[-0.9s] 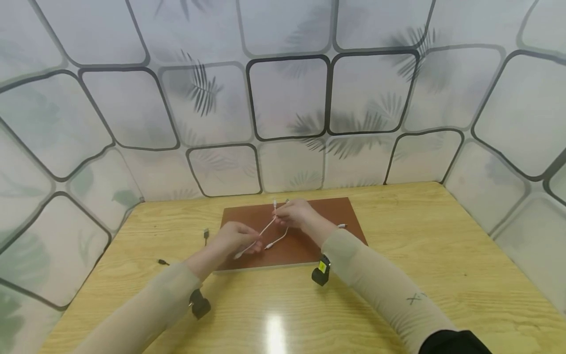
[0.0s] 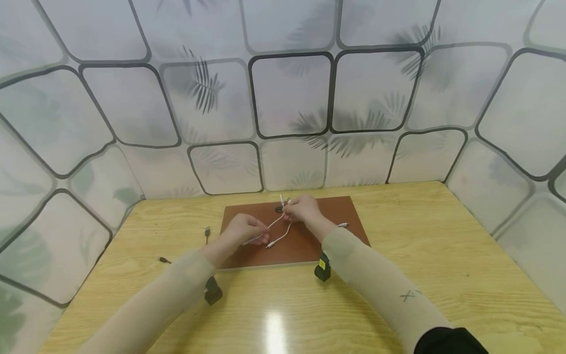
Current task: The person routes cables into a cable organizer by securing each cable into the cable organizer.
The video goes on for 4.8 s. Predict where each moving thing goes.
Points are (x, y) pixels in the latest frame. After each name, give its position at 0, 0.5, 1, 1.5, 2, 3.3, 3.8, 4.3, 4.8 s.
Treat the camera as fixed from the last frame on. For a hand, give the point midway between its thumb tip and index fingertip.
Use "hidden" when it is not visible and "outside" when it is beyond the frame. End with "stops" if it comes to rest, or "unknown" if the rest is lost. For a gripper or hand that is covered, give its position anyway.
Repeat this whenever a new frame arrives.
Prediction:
left hand: (269, 231) (271, 228) (272, 227) (272, 227) (273, 228) (266, 225) (262, 224) (254, 224) (244, 226)
right hand: (284, 209) (287, 209) (289, 206) (285, 204) (285, 205) (285, 206) (286, 206) (282, 204) (268, 209)

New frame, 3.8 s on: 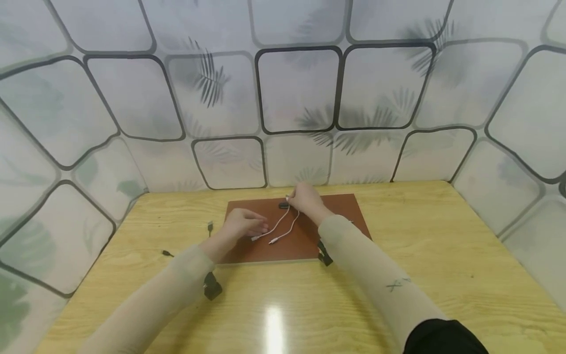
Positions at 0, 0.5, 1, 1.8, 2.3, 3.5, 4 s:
black USB cable: (169, 254) (169, 254) (169, 254) (169, 254) (169, 254) (193, 253) (191, 253)
left hand: (265, 220) (257, 220) (247, 223) (228, 228) (213, 230) (183, 245) (184, 253)
right hand: (290, 203) (286, 201) (271, 206) (251, 212) (239, 219) (216, 236) (209, 234)

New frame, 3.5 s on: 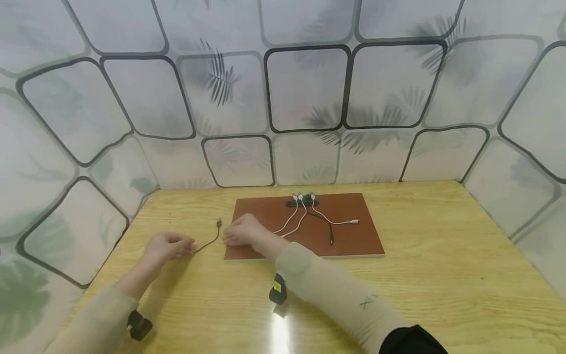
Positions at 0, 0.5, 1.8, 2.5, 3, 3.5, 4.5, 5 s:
black USB cable: (203, 247) (202, 247) (213, 243) (220, 244) (228, 243) (235, 237) (246, 227) (254, 222)
left hand: (193, 241) (194, 249) (208, 250) (214, 253) (221, 253) (227, 251) (236, 240) (243, 234)
right hand: (225, 233) (218, 231) (217, 229) (220, 225) (227, 223) (234, 220) (249, 210) (258, 207)

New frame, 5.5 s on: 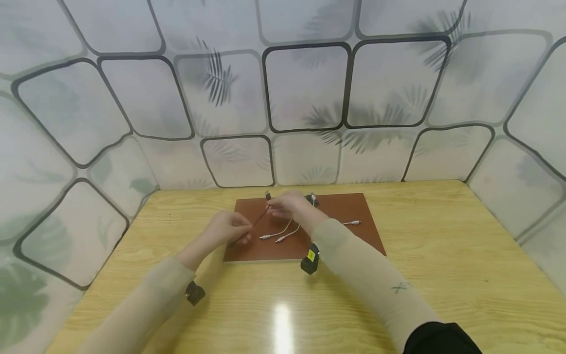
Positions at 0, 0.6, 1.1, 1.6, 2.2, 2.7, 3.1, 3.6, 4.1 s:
black USB cable: (257, 220) (265, 215) (270, 214) (273, 214) (276, 214) stops
left hand: (252, 229) (260, 223) (264, 222) (267, 222) (270, 221) stops
right hand: (267, 202) (278, 198) (283, 198) (287, 200) (291, 201) stops

